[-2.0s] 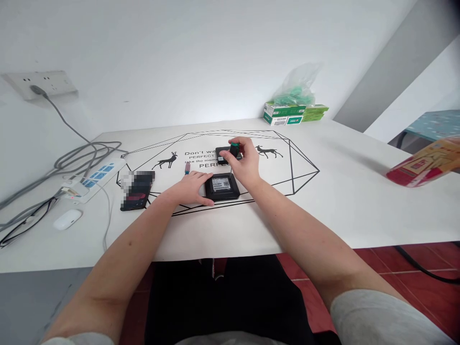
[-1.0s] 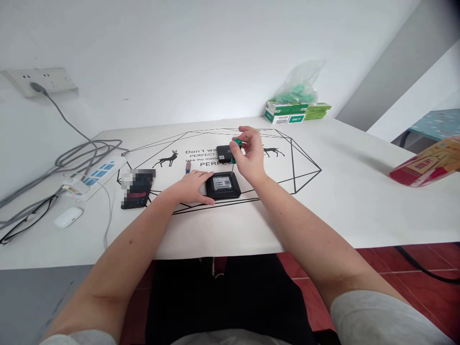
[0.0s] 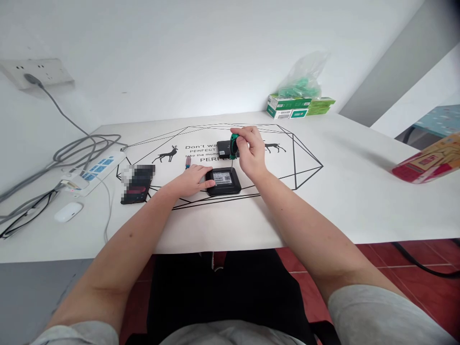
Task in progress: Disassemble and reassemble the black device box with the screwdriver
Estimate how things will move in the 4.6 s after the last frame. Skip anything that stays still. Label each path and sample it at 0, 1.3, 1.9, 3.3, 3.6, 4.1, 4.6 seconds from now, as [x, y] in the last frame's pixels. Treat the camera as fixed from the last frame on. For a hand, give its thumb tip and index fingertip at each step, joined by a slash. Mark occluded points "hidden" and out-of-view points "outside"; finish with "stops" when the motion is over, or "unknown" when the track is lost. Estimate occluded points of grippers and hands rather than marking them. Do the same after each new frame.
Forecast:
green and black screwdriver: [234, 147] [234, 146] [233, 145] [237, 143] [226, 152] [223, 153] [217, 159]
left hand: [216, 181]/[213, 171] [215, 195]/[212, 169] [214, 200]/[212, 169] [202, 159]/[201, 163] [212, 169]/[212, 169] [215, 194]/[217, 172] [217, 200]/[218, 173]
right hand: [239, 135]/[229, 132] [224, 144]/[231, 134] [227, 142]/[231, 135] [229, 140]/[236, 133] [222, 144]/[228, 136] [216, 150]/[222, 139] [208, 158]/[214, 145]

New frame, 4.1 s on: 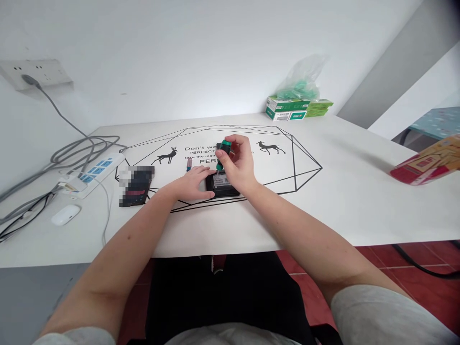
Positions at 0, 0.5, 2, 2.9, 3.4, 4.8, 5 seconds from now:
green and black screwdriver: [223, 155] [217, 161] stops
right hand: [216, 152]/[222, 141] [208, 160]/[214, 147] [210, 154]/[214, 148] [208, 157]/[216, 150] [215, 155]/[208, 149] [207, 163]/[208, 150] [205, 164]/[212, 150]

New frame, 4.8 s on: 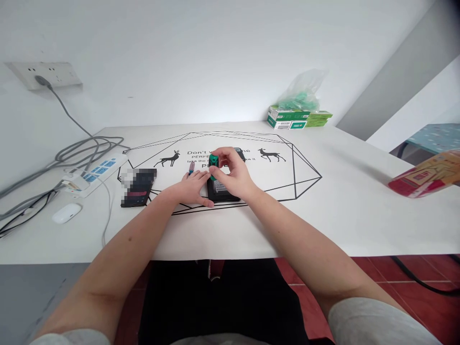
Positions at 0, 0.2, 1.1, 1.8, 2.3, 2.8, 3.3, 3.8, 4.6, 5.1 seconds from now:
green and black screwdriver: [213, 168] [216, 166] [218, 154] [215, 155] [218, 156] [216, 156] [217, 156] [215, 155] [214, 156] [227, 149]
right hand: [210, 167]/[211, 155] [207, 168]/[215, 155] [212, 153]/[219, 142] [221, 146]/[214, 141] [210, 148]/[218, 144] [221, 143]/[212, 140] [210, 148]/[216, 144] [212, 151]/[212, 141] [212, 152]/[210, 140] [224, 144]/[227, 132]

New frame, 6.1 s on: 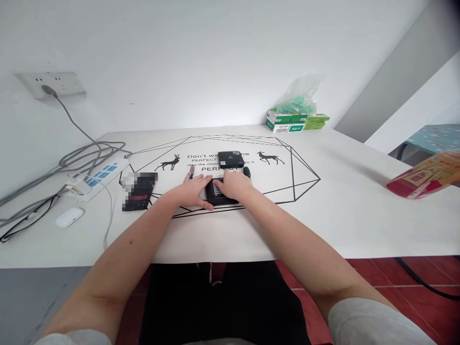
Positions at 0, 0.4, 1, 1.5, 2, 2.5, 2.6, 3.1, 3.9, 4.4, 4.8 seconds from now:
green and black screwdriver: [247, 173] [247, 173] [247, 173] [247, 173] [247, 173] [247, 173] [247, 173] [247, 173] [247, 173] [247, 173] [263, 184]
black device box: [222, 192] [216, 182] [209, 183] [213, 179] [212, 178] [208, 168] stops
black device box: [231, 159] [231, 159] [231, 159] [231, 159] [231, 159] [231, 159] [231, 159] [227, 155] [234, 155] [218, 184] [223, 193]
left hand: [216, 209]/[213, 177] [217, 204]/[209, 172] [212, 200]/[210, 174] [212, 199]/[205, 173] [210, 193]/[203, 174] [208, 186]/[196, 168] [206, 185]/[196, 168] [210, 188]/[212, 177] [215, 189]/[212, 167] [223, 206]/[222, 169] [226, 219]/[230, 185]
right hand: [215, 180]/[225, 178] [211, 167]/[215, 157] [201, 198]/[197, 174] [207, 192]/[205, 172] [214, 188]/[207, 173] [206, 178]/[203, 165] [205, 176]/[202, 164] [228, 165]/[234, 153] [230, 168]/[232, 134] [240, 166]/[249, 159] [253, 176]/[258, 172]

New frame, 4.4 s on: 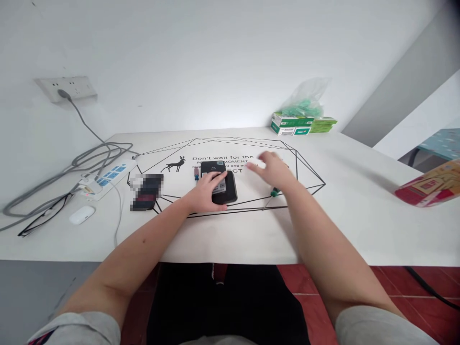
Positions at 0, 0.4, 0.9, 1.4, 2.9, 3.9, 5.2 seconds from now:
green and black screwdriver: [275, 193] [266, 187] [248, 164] [242, 166] [241, 169] [239, 169] [243, 167]
black device box: [224, 189] [227, 200] stops
left hand: [227, 208]/[226, 171] [230, 221]/[233, 188] [236, 217]/[235, 187] [237, 217]/[235, 187] [226, 203]/[229, 188] [225, 219]/[227, 186] [222, 221]/[223, 182]
right hand: [244, 169]/[253, 162] [257, 179]/[262, 175] [240, 159]/[245, 154] [238, 162]/[235, 160] [235, 164]/[246, 157] [231, 164]/[239, 156] [237, 161]/[240, 150]

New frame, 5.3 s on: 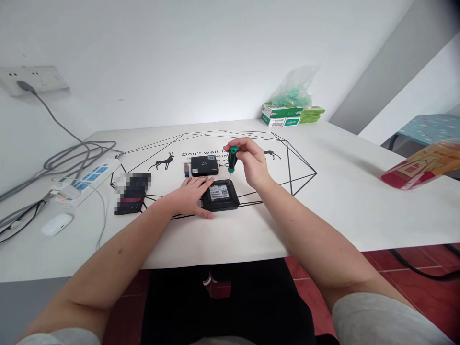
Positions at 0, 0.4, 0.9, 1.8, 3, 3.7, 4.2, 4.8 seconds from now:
green and black screwdriver: [232, 160] [231, 161] [229, 160] [232, 158] [219, 160] [208, 162] stops
right hand: [232, 151]/[229, 145] [223, 156]/[226, 145] [223, 158]/[223, 143] [225, 155]/[229, 138] [215, 158]/[220, 146] [207, 159]/[202, 150] [213, 154]/[202, 149] [203, 160]/[209, 150]

